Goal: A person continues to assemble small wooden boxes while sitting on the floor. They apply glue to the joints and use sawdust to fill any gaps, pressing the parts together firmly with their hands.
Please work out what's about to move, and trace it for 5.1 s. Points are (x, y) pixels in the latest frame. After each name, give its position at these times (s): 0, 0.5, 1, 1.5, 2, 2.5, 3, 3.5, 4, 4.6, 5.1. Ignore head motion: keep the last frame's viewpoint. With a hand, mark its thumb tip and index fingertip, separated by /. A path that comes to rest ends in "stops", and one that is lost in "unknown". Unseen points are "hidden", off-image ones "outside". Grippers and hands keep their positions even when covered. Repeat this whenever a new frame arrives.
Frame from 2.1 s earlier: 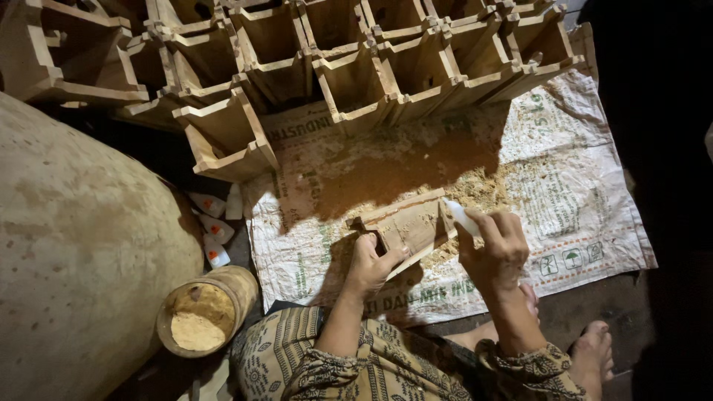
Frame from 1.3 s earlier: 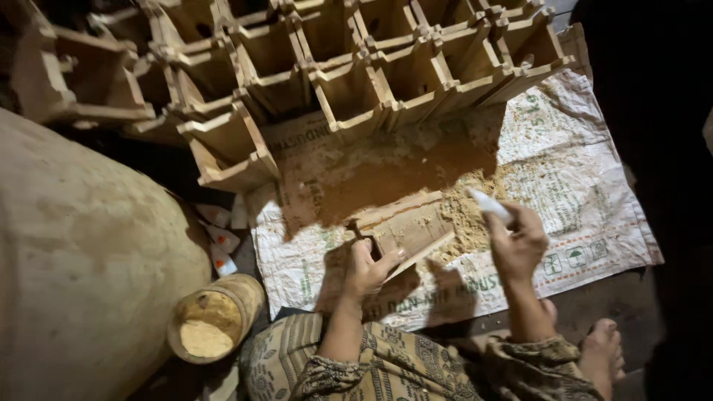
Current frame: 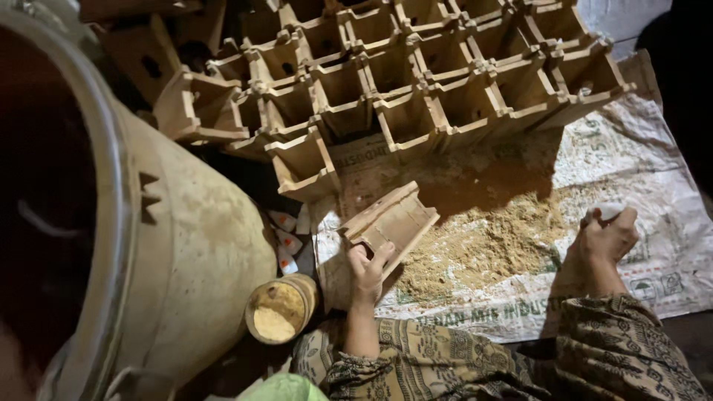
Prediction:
small wooden box: (389, 227) (392, 240) (428, 276) (435, 289) (434, 288) (431, 289) (452, 288) (497, 256) (471, 289) (391, 258) (390, 243)
left hand: (391, 249)/(367, 255) (391, 259)/(367, 265) (425, 299)/(404, 309) (431, 313)/(419, 336) (432, 311)/(421, 332) (412, 303)/(402, 306) (379, 305)/(421, 275) (400, 285)/(423, 284) (430, 298)/(434, 318) (363, 271)/(365, 253) (368, 252)/(375, 250)
right hand: (599, 214)/(611, 218) (605, 213)/(651, 200) (553, 264)/(556, 239) (505, 273)/(505, 260) (496, 283)/(493, 268) (482, 294)/(475, 264) (483, 294)/(488, 277) (516, 262)/(521, 256) (523, 256)/(520, 274) (506, 244)/(512, 231) (496, 244)/(495, 232)

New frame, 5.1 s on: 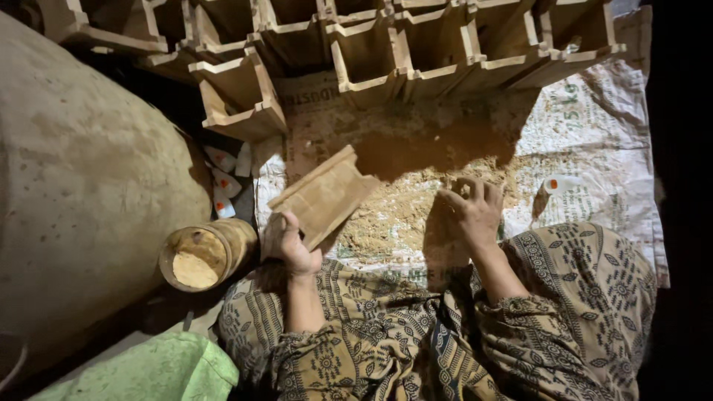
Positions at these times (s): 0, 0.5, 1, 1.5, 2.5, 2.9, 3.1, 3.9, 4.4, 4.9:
small wooden box: (323, 197) (353, 208) (374, 207) (367, 211) (368, 210) (364, 210) (356, 207) (351, 203) (342, 200) (357, 201)
left hand: (296, 205)/(306, 203) (315, 218)/(325, 229) (340, 218)/(344, 224) (341, 219)/(344, 230) (348, 221)/(344, 241) (342, 220)/(344, 234) (337, 219)/(337, 234) (329, 217)/(337, 224) (317, 217)/(327, 215) (329, 218)/(342, 214)
right hand: (445, 206)/(446, 193) (427, 213)/(428, 209) (408, 221)/(409, 206) (407, 229)/(412, 211) (410, 224)/(415, 214) (412, 223)/(415, 211) (417, 223)/(419, 198) (405, 225)/(401, 215) (460, 211)/(462, 204) (423, 201)/(427, 206)

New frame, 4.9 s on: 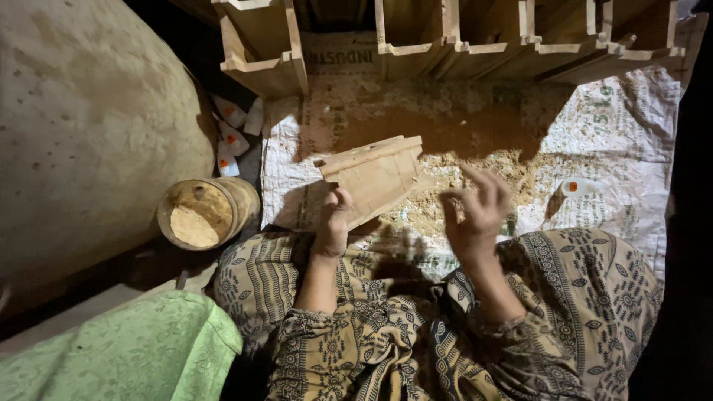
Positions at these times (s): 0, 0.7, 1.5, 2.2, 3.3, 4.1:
left hand: (342, 192)/(354, 191) (347, 192)/(354, 206) (340, 190)/(348, 190) (341, 180)/(354, 183) (331, 189)/(351, 176) (343, 183)/(343, 165)
right hand: (445, 187)/(448, 193) (422, 205)/(406, 194) (477, 188)/(476, 181) (472, 181)/(476, 182) (384, 226)/(385, 203) (382, 208)/(402, 171)

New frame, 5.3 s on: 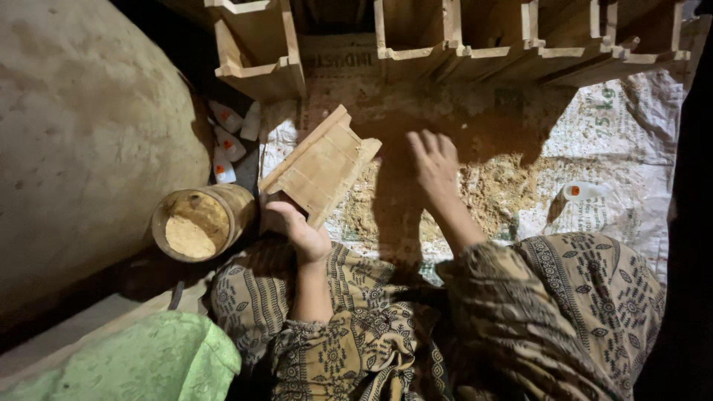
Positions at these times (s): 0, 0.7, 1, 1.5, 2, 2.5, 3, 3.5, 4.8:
small wooden box: (321, 167) (355, 179) (367, 180) (380, 186) (382, 189) (377, 180) (382, 193) (385, 201) (390, 194)
left hand: (278, 200)/(276, 174) (314, 199)/(322, 176) (330, 196)/(338, 175) (329, 192)/(339, 173) (338, 196)/(353, 170) (345, 197)/(339, 179) (335, 195)/(359, 166) (338, 199)/(373, 168) (349, 210)/(343, 196)
right hand: (422, 165)/(413, 138) (516, 161)/(519, 148) (508, 164)/(510, 156) (369, 225)/(369, 222) (372, 211)/(377, 201) (385, 209)/(388, 189) (370, 224)/(379, 178) (359, 222)/(370, 181) (438, 213)/(445, 185)

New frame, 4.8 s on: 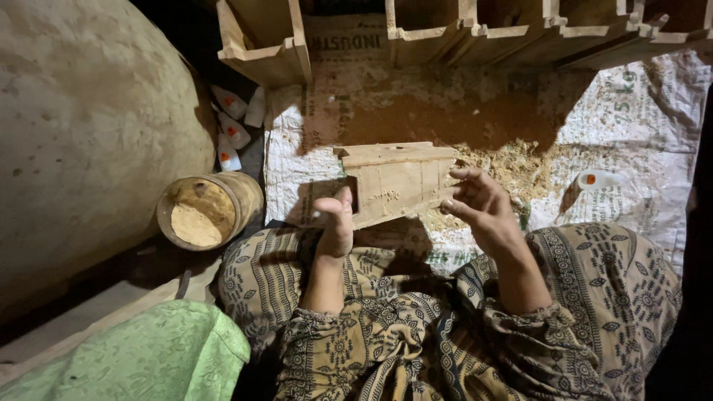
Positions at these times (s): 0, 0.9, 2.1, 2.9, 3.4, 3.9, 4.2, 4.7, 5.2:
left hand: (355, 198)/(349, 184) (355, 205)/(350, 182) (359, 197)/(360, 177) (348, 190)/(376, 162) (343, 194)/(359, 176) (338, 189)/(352, 166) (364, 190)/(364, 162) (342, 185)/(346, 161) (347, 184)/(346, 161)
right hand: (447, 202)/(454, 173) (436, 208)/(444, 178) (390, 227)/(431, 149) (385, 205)/(424, 152) (370, 215)/(397, 160) (543, 162)/(547, 157) (537, 153)/(535, 140) (523, 161)/(533, 145) (474, 169)/(476, 170)

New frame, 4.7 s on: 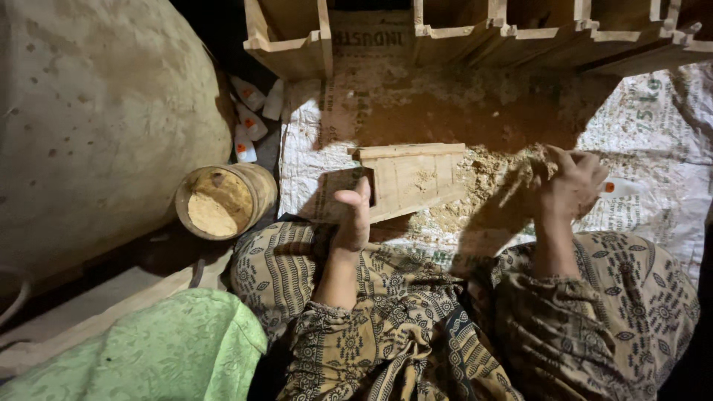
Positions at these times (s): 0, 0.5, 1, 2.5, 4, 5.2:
left hand: (358, 183)/(362, 160) (361, 183)/(362, 160) (366, 178)/(384, 158) (368, 195)/(365, 174) (362, 201)/(361, 183) (356, 190)/(386, 166)
right hand: (538, 169)/(550, 152) (491, 174)/(494, 175) (402, 216)/(415, 207) (523, 186)/(527, 184) (473, 208)/(478, 193) (443, 195)/(475, 168)

